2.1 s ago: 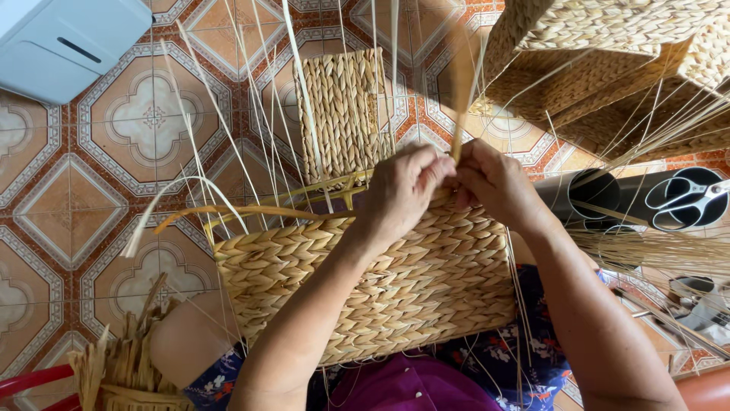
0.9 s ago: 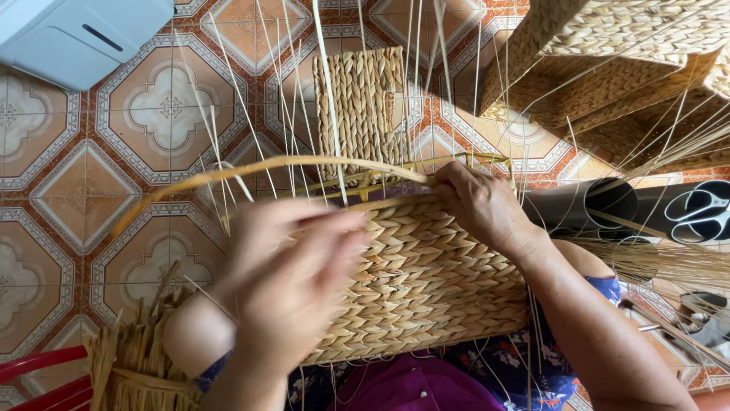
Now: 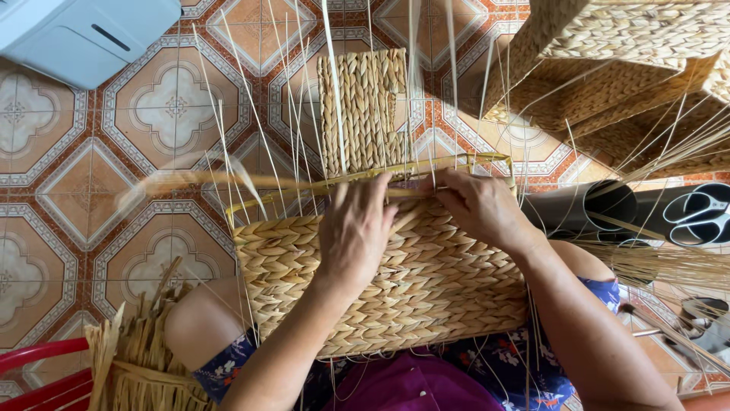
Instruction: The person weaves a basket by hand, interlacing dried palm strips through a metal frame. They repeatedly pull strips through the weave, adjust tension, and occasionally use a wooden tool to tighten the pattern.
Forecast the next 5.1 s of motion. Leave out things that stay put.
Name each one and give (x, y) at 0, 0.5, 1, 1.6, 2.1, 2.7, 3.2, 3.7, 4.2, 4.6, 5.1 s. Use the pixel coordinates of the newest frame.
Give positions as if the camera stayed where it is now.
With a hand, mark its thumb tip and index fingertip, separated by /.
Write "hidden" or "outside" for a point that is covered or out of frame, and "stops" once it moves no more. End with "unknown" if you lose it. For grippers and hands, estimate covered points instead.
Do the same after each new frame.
orange-tipped dried palm strip: (251, 180) (251, 194) (252, 197) (248, 201) (249, 189) (256, 193) (256, 199) (291, 226) (279, 115) (295, 161) (287, 228)
short dried palm strip: (407, 194) (301, 257) (397, 206) (393, 212) (342, 152) (412, 140) (388, 219) (364, 228) (367, 227) stops
left hand: (395, 200)/(387, 180) (391, 213)/(408, 189) (377, 218)/(381, 209) (366, 217)/(366, 213) (397, 205)/(385, 194) (418, 178)/(422, 172) (362, 203)/(356, 201) (339, 246)/(337, 241) (398, 186)/(401, 187) (402, 166)/(403, 169) (354, 222)/(343, 208)
right hand: (437, 193)/(430, 186) (459, 164)/(464, 168) (439, 188)/(429, 178) (438, 184)/(443, 180) (426, 188)/(429, 181) (441, 181)/(440, 171) (427, 186)/(430, 181) (407, 213)/(402, 197) (419, 183)/(423, 176) (424, 181)/(422, 177) (412, 181)/(416, 178)

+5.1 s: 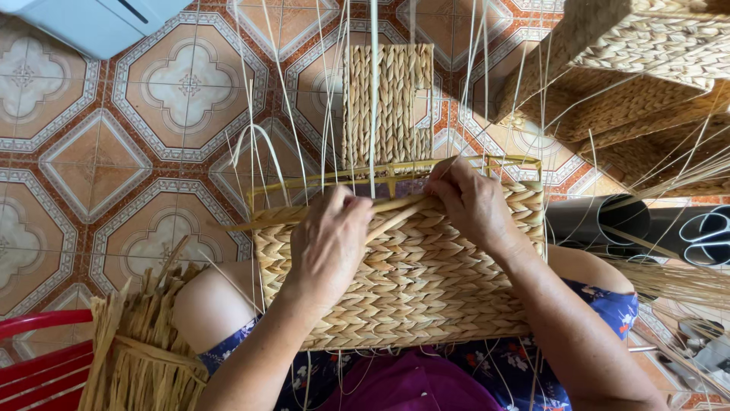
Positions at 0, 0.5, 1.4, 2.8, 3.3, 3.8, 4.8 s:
orange-tipped dried palm strip: (308, 216) (275, 193) (375, 207) (418, 163) (445, 202) (383, 201) (311, 224)
short dried palm strip: (394, 220) (372, 154) (388, 224) (379, 244) stops
left hand: (374, 216)/(363, 201) (401, 191)/(380, 188) (364, 223)/(353, 200) (387, 192)/(389, 200) (390, 193)/(390, 194) (372, 208)/(361, 216) (254, 263)/(246, 240)
right hand: (437, 180)/(441, 177) (420, 187)/(420, 184) (416, 185)/(419, 180) (413, 193)/(410, 185) (403, 194)/(404, 185) (437, 186)/(439, 176) (545, 200)/(541, 199)

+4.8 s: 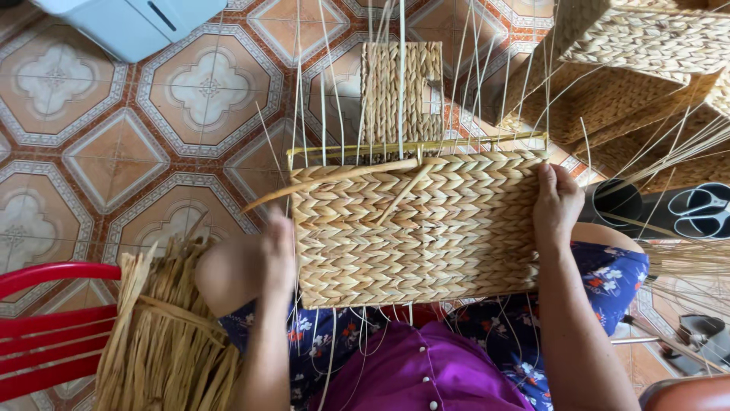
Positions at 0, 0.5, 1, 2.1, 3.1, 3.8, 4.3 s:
unfinished woven basket on metal frame: (416, 228) (426, 229) (413, 189) (419, 204) stops
orange-tipped dried palm strip: (331, 179) (331, 179) (331, 179) (343, 259) (396, 88) (290, 195) (367, 132)
left hand: (283, 217)/(274, 201) (306, 241)/(302, 227) (361, 223)/(347, 194) (403, 174)/(401, 141) (385, 124)/(388, 122) (381, 177)/(365, 155) (362, 141)/(369, 128)
right hand: (546, 163)/(542, 165) (555, 174)/(547, 173) (526, 143)/(520, 137) (406, 150)/(408, 153) (400, 138)/(398, 131) (396, 134)/(394, 125) (378, 142)/(377, 132)

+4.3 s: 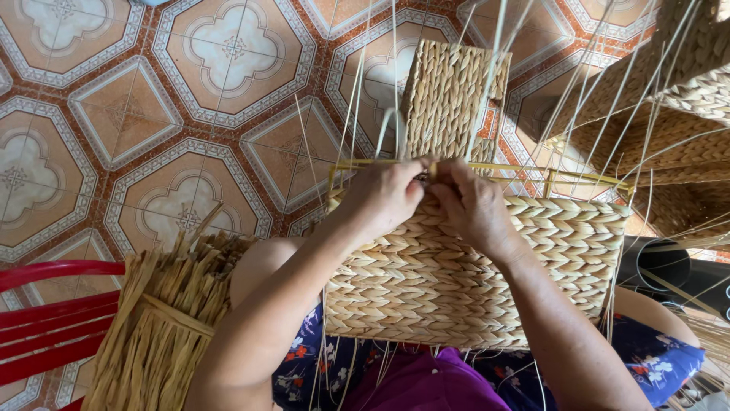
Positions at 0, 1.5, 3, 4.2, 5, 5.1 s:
orange-tipped dried palm strip: (429, 171) (368, 242) (368, 242) (363, 259) (398, 194) (402, 186)
long pale dried palm strip: hidden hidden (219, 312) (247, 246) (235, 250) (230, 256)
left hand: (418, 177)/(428, 162) (168, 265)/(169, 260) (224, 312)/(221, 301) (429, 190)/(424, 184) (393, 201)/(401, 186) (381, 190)/(389, 187)
right hand: (437, 182)/(439, 171) (578, 237)/(572, 240) (506, 261)/(495, 251) (456, 205)/(458, 202) (453, 156)/(452, 157) (452, 161)/(449, 162)

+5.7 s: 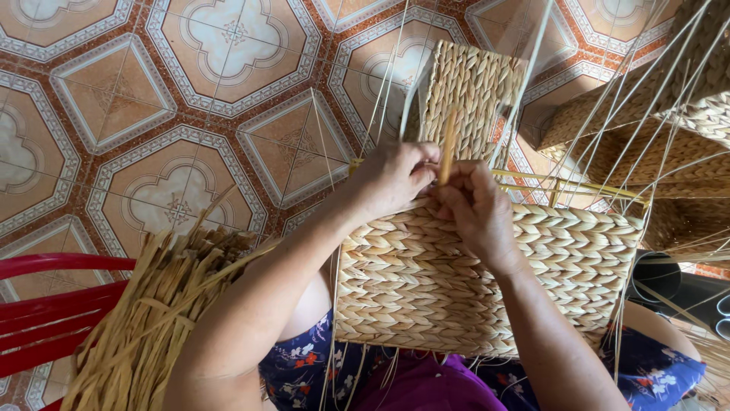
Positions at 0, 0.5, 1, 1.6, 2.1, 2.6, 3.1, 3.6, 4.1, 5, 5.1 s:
orange-tipped dried palm strip: (447, 145) (379, 191) (320, 191) (326, 177) hidden hidden hidden (412, 153) (358, 192) (338, 175) (336, 173)
long pale dried palm strip: (234, 265) (231, 266) (249, 261) (262, 220) (258, 264) (252, 247) (246, 267) (385, 170) (347, 226) (334, 188) (291, 135)
left hand: (436, 170)/(441, 162) (371, 187)/(372, 181) (393, 192)/(396, 171) (407, 171)/(414, 148) (375, 197)/(380, 177) (367, 211)/(369, 203) (356, 208)/(368, 193) (392, 183)/(400, 175) (341, 185)/(330, 188) (293, 183)/(287, 191) (286, 166)/(265, 167)
right hand: (446, 188)/(447, 180) (425, 193)/(429, 188) (418, 204)/(417, 190) (423, 182)/(425, 172) (416, 189)/(408, 182) (419, 178)/(419, 172) (400, 196)/(395, 187) (405, 185)/(403, 183) (393, 193)/(390, 181) (371, 193)/(371, 184) (375, 181)/(375, 178)

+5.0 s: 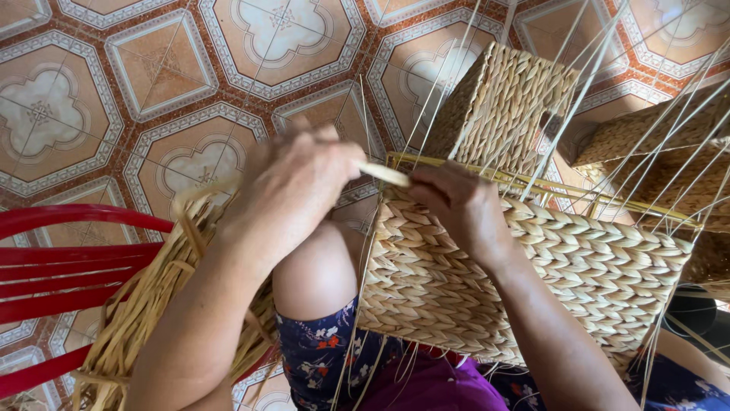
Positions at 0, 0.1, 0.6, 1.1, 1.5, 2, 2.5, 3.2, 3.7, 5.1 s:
unfinished woven basket on metal frame: (521, 285) (521, 284) (523, 279) (522, 280) (522, 280) (520, 281) (518, 279) (519, 279) (520, 274) (516, 269)
orange-tipped dried palm strip: (381, 163) (380, 161) (386, 169) (392, 177) (389, 178) (400, 148) (410, 138) (391, 165) (398, 175) (390, 159)
long pale dried palm strip: (382, 174) (352, 115) (337, 169) (170, 197) (391, 188) (342, 189) (372, 207) (354, 207) (351, 220) (351, 220)
left hand: (347, 162)/(339, 170) (356, 141)/(332, 140) (427, 143)/(442, 126) (388, 160)/(388, 95) (384, 192)/(380, 166) (372, 134)/(379, 122) (373, 161)/(369, 161) (385, 168)/(396, 164) (373, 153)/(376, 162) (180, 225)/(173, 226)
right hand: (417, 184)/(417, 175) (421, 172)/(421, 170) (439, 172)/(435, 157) (418, 171)/(413, 166) (420, 167)/(423, 161) (402, 174)/(406, 164) (413, 166)/(421, 157) (402, 181)/(399, 179) (459, 191)/(446, 184) (518, 260)/(506, 253)

